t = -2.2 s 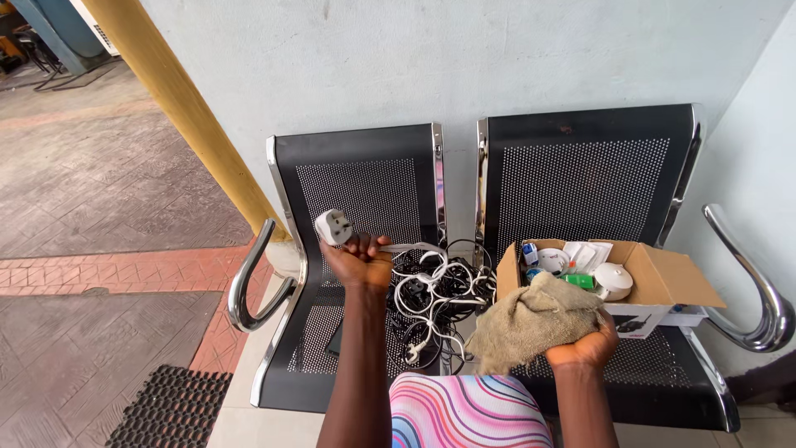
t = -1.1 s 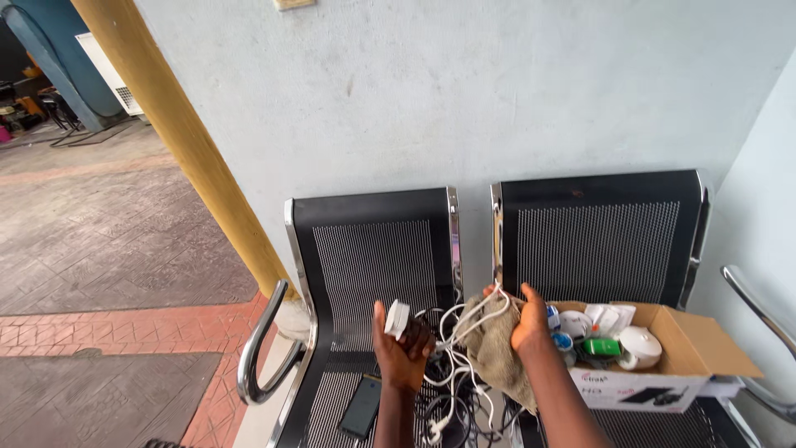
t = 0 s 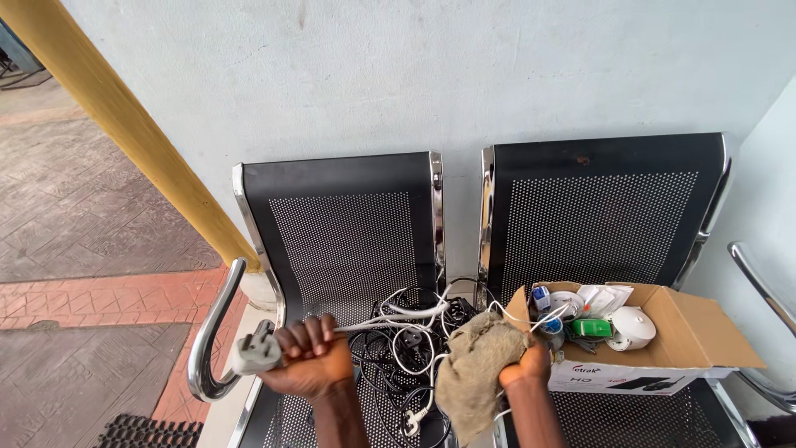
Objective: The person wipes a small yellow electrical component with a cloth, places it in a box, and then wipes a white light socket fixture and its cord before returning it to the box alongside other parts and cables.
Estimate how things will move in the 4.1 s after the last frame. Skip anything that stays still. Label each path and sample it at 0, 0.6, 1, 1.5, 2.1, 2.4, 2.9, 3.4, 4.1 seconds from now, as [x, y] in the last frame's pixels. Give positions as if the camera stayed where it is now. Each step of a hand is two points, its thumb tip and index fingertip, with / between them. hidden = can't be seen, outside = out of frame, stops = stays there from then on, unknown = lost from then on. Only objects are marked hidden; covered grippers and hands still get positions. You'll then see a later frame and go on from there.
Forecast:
white plug with cord: [256, 352] [392, 333] [399, 345] [440, 344] [489, 369] [533, 397] [636, 422] outside outside
beige cloth: [476, 367] [462, 353] [475, 360] [488, 371] [510, 346] [589, 370] outside outside outside
left hand: [240, 360]/[289, 357] [375, 327]/[417, 340] [375, 348]/[427, 324] [464, 346]/[473, 337] [504, 379]/[511, 338] [562, 390]/[585, 373] [681, 434]/[701, 436] outside outside
right hand: [529, 332]/[515, 320] [450, 358]/[463, 344] [508, 357]/[485, 356] [510, 366]/[497, 350] [537, 351]/[521, 335] [642, 369]/[617, 348] outside outside outside

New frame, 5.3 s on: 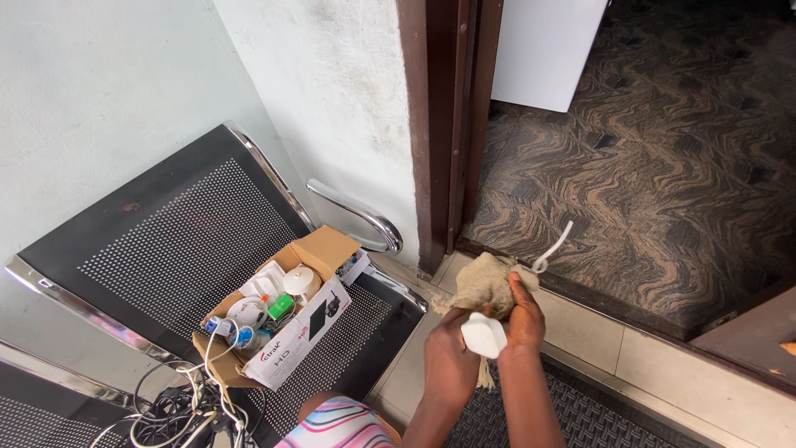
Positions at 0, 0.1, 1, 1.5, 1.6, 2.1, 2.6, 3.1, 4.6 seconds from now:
white plug with cord: [484, 335] [479, 349] [417, 343] [418, 340] [432, 340] [457, 333] [450, 341] [438, 347] [436, 356]
beige cloth: [485, 286] [490, 294] [510, 317] [479, 311] [461, 311] [489, 303] [458, 299] [459, 307] [460, 348]
left hand: [477, 334]/[485, 311] [473, 349]/[483, 318] [439, 327]/[440, 314] [442, 323]/[442, 302] [448, 325]/[449, 301] [485, 349]/[453, 305] [449, 325]/[456, 330] [433, 327]/[444, 332] [428, 354]/[400, 299]
right hand: [516, 276]/[510, 276] [529, 278]/[522, 272] [553, 293]/[542, 282] [521, 291]/[504, 275] [492, 300]/[473, 286] [501, 294]/[503, 293] [472, 291]/[473, 275] [449, 312]/[454, 293] [458, 341]/[441, 335]

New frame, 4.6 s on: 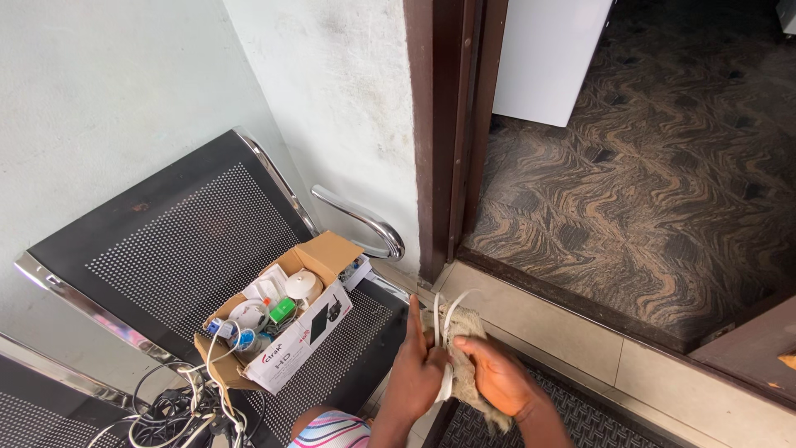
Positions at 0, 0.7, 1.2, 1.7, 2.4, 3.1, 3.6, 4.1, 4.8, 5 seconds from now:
white plug with cord: [444, 355] [461, 318] [475, 336] [489, 329] [454, 354] [457, 367] [500, 375] [463, 306] [474, 356] [477, 404]
beige cloth: [465, 348] [471, 330] [482, 314] [531, 285] [488, 317] [489, 334] [609, 328] [587, 326] [510, 334] [526, 334]
left hand: [436, 353]/[407, 299] [450, 351]/[431, 296] [459, 365]/[442, 310] [431, 385]/[440, 365] [436, 379]/[448, 390] [426, 398]/[429, 392] [444, 393]/[449, 385] [441, 329]/[444, 316] [463, 341]/[463, 327] [476, 373]/[484, 373]
right hand: [464, 341]/[446, 336] [456, 333]/[454, 322] [505, 292]/[492, 288] [552, 259]/[567, 275] [507, 297]/[509, 283] [524, 293]/[518, 284] [673, 303]/[657, 290] [640, 322]/[599, 305] [515, 314]/[502, 311] [559, 304]/[547, 299]

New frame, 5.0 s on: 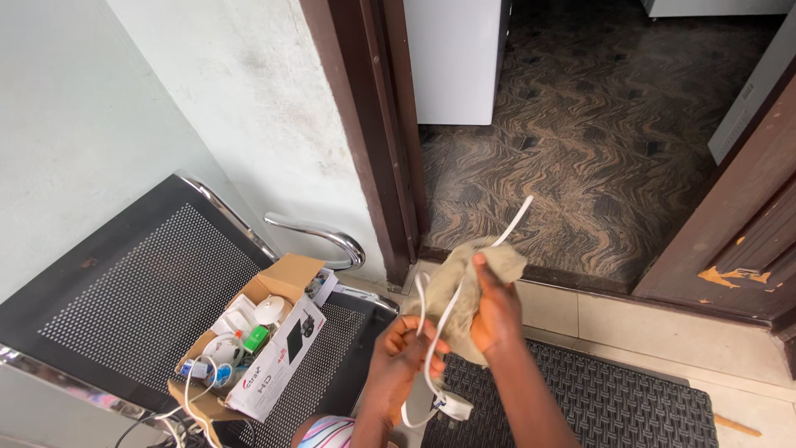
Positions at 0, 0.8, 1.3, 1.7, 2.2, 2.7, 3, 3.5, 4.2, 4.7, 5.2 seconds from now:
white plug with cord: [432, 355] [421, 364] [413, 340] [410, 345] [377, 356] [383, 355] [387, 343] [375, 316] [426, 348] [420, 341] [459, 332]
beige cloth: [463, 290] [514, 279] [435, 338] [438, 314] [534, 282] [552, 284] [525, 305] [455, 333] [458, 323] [486, 298] [580, 284]
left hand: [425, 329]/[433, 329] [405, 329]/[418, 335] [395, 304]/[399, 309] [394, 309]/[398, 315] [360, 325]/[367, 324] [366, 324]/[373, 322] [367, 311]/[373, 310] [348, 288]/[357, 293] [421, 309]/[419, 312] [404, 325]/[404, 326] [401, 330]/[404, 329]
right hand: [480, 257]/[474, 259] [561, 254]/[541, 239] [444, 328]/[434, 314] [443, 302]/[431, 297] [560, 260]/[557, 252] [592, 259]/[572, 249] [568, 270]/[567, 262] [484, 298]/[457, 299] [444, 320]/[445, 312] [509, 271]/[504, 263] [580, 252]/[571, 244]

